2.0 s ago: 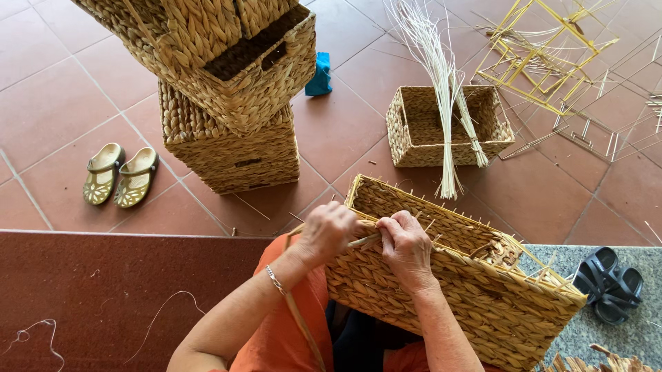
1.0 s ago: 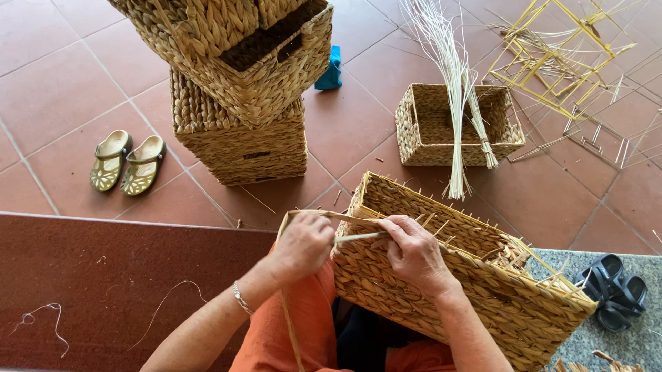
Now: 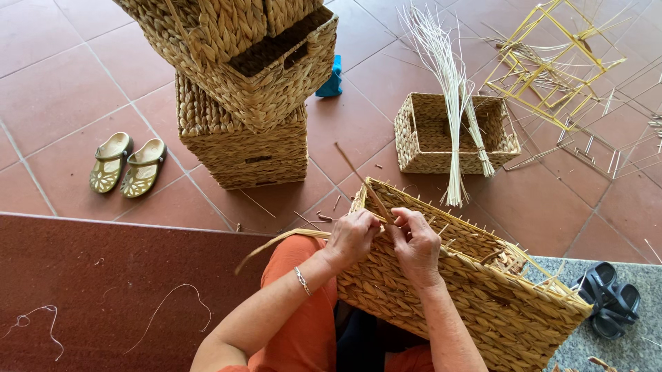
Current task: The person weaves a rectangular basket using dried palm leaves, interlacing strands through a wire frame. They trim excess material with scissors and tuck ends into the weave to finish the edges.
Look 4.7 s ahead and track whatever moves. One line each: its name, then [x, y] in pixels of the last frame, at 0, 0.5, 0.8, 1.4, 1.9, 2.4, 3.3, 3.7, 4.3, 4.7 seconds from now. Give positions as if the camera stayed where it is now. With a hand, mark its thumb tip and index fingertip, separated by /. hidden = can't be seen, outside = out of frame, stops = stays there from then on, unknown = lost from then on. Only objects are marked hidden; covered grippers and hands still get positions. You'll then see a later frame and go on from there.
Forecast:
dried palm leaf strand: [300, 231] [305, 231] [308, 230] [311, 245] [294, 212] [359, 272] [360, 267] [356, 274] [355, 269] [355, 260]
left hand: [377, 229]/[373, 227] [361, 219]/[362, 204] [359, 222]/[353, 223] [329, 246]/[326, 245] [241, 186]/[238, 174] [368, 251]/[371, 224] [363, 213]/[367, 217] [362, 211]/[368, 218] [365, 216]/[365, 225] [364, 216]/[363, 226]
right hand: [391, 225]/[394, 212] [377, 231]/[380, 223] [378, 219]/[386, 226] [381, 229]/[373, 221] [359, 247]/[372, 225] [374, 241]/[377, 223] [373, 243]/[374, 221] [373, 243]/[374, 218] stops

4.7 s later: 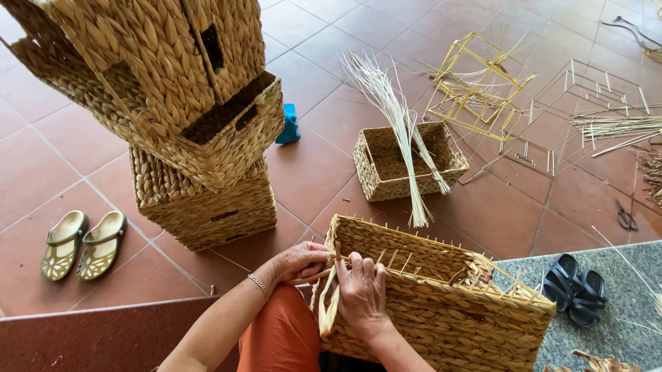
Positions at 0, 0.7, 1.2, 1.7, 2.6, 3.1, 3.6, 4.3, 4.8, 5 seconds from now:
unfinished woven basket with yellow wire rim: [432, 302] [433, 287] [424, 302] [423, 300] [421, 303] [418, 303] [436, 309] [414, 359] outside outside
dried palm leaf strand: [328, 302] [347, 258] [332, 251] [291, 249] [278, 252] [299, 251] [341, 261] outside outside outside
left hand: [331, 254]/[332, 263] [333, 252]/[332, 259] [309, 235]/[308, 240] [242, 228]/[244, 238] [289, 285]/[284, 248] [314, 246]/[318, 245] [294, 231]/[294, 226] [332, 352]/[328, 314] outside outside/[507, 355]
right hand: [342, 281]/[340, 252] [340, 276]/[344, 267] [347, 276]/[349, 273] [338, 279]/[348, 265] [331, 258]/[329, 244] [322, 258]/[328, 245] [411, 242]/[429, 244] [539, 368]/[538, 364] outside outside

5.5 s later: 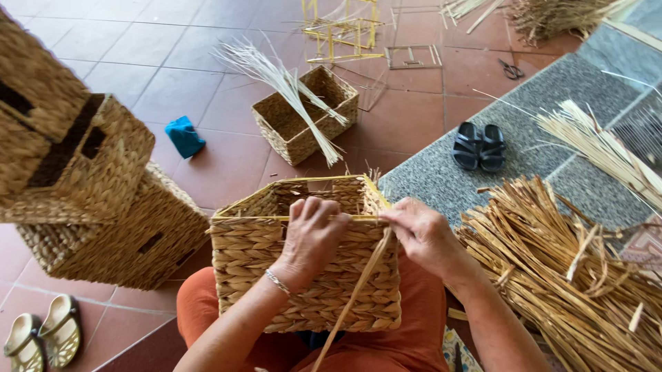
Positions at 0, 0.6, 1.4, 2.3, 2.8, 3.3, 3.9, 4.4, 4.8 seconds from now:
unfinished woven basket with yellow wire rim: [307, 256] [306, 241] [305, 240] [300, 261] [292, 263] stops
dried palm leaf strand: [354, 295] [360, 280] [360, 280] [324, 292] [331, 306] [335, 308] [230, 258] [255, 199] [251, 249]
long dried palm leaf strand: hidden hidden hidden [207, 281] [240, 259] [256, 258] [243, 260] [248, 265] [244, 273]
left hand: [340, 221]/[348, 215] [336, 229]/[341, 222] [336, 232]/[339, 222] outside [344, 247]/[341, 236] [367, 256]/[372, 238] [329, 245]/[334, 231] [354, 234]/[352, 229] [330, 268]/[341, 238]
right hand: [388, 224]/[382, 215] [469, 254]/[470, 254] [494, 234]/[496, 237] [380, 227]/[377, 211] [379, 248]/[382, 243] [383, 233]/[386, 227] [369, 243]/[362, 228] [371, 230]/[366, 224] [358, 232]/[354, 226]

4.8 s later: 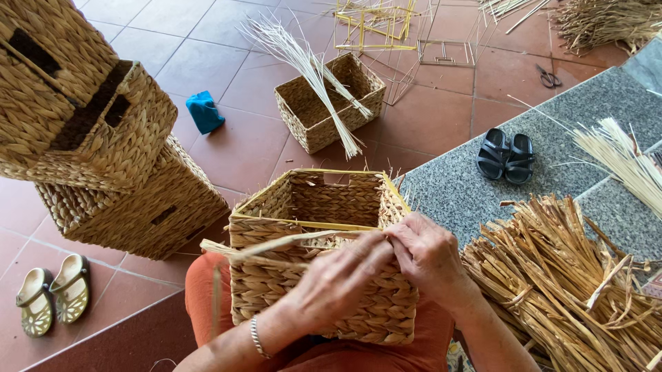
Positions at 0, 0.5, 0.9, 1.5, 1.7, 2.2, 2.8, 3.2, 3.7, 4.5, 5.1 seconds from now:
long dried palm leaf strand: [274, 263] [273, 267] [277, 268] [226, 249] [248, 278] [404, 295] [386, 301] [388, 293] [361, 223] [368, 225] [334, 223]
left hand: [359, 268]/[375, 240] [320, 260]/[322, 250] [305, 286]/[309, 268] [102, 223]/[72, 231] [126, 217]/[100, 217] [375, 281]/[371, 244] [346, 215]/[349, 216] [378, 236]/[390, 235] [294, 168]/[287, 155] [333, 195]/[322, 189] [362, 218]/[364, 218]
right hand: [391, 236]/[387, 229] [392, 231]/[399, 236] [381, 242]/[379, 234] [381, 250]/[377, 235] [386, 259]/[389, 248] [390, 255]/[387, 237] [380, 259]/[372, 238] [381, 261]/[386, 241] [412, 262]/[422, 263] [397, 261]/[404, 248] [398, 240]/[403, 205]

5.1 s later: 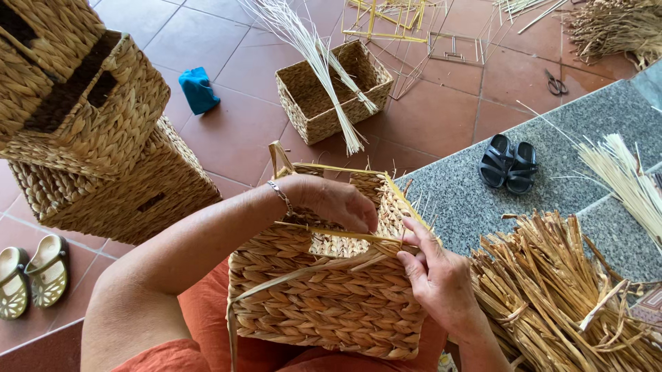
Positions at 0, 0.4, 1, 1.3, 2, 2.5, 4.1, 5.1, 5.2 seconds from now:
long dried palm leaf strand: [336, 232] [331, 234] [300, 221] [357, 243] [298, 315] [406, 349] [442, 308] [422, 213] [444, 217]
left hand: [365, 228]/[367, 228] [341, 230]/[336, 229] [327, 239]/[322, 227] [338, 259]/[321, 265] outside/[356, 371] [347, 281]/[366, 249] [358, 240]/[345, 245] [403, 239]/[409, 222] [404, 241]/[409, 227]
right hand: [402, 256]/[410, 220] [395, 250]/[413, 232] [400, 253]/[412, 231] [405, 260]/[408, 251] [427, 287]/[399, 272] [473, 277]/[481, 269] [503, 368]/[507, 365] [393, 271]/[409, 248] [393, 271]/[408, 249]

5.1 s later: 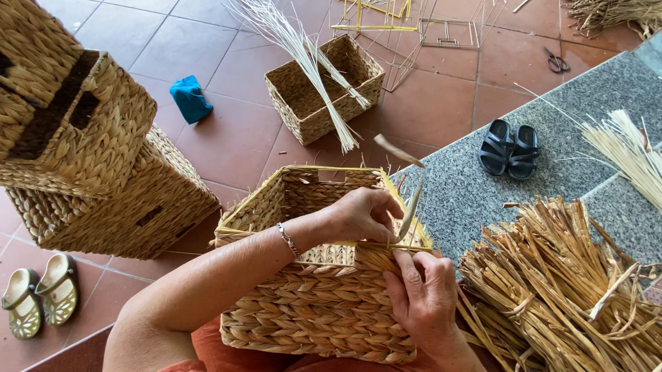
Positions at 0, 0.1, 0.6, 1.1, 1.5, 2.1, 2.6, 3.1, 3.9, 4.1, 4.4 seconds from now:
unfinished woven basket with yellow wire rim: [323, 266] [323, 266] [320, 268] [318, 272] [319, 277] [316, 281] [322, 271] [319, 277] [320, 273] stops
long dried palm leaf strand: [411, 212] [433, 215] [459, 220] [437, 218] [450, 219] [432, 216] [416, 235] [402, 253] [429, 284] [438, 279] [465, 279]
left hand: [393, 240]/[399, 221] [395, 242]/[400, 226] [411, 216]/[403, 230] [427, 216]/[404, 237] [393, 239]/[396, 213] [367, 255]/[366, 247] [357, 254]/[361, 248] [367, 256]/[365, 249] [363, 260]/[365, 247] [361, 255]/[372, 232] [363, 260]/[388, 238]
right hand: [384, 274]/[398, 250] [384, 274]/[397, 252] [383, 271]/[392, 259] [394, 264]/[405, 258] [402, 259]/[406, 258] [385, 243]/[387, 240] [360, 261]/[365, 258] [406, 261]/[416, 251] [449, 295]/[450, 291] [445, 294]/[454, 281] [402, 290]/[411, 278]

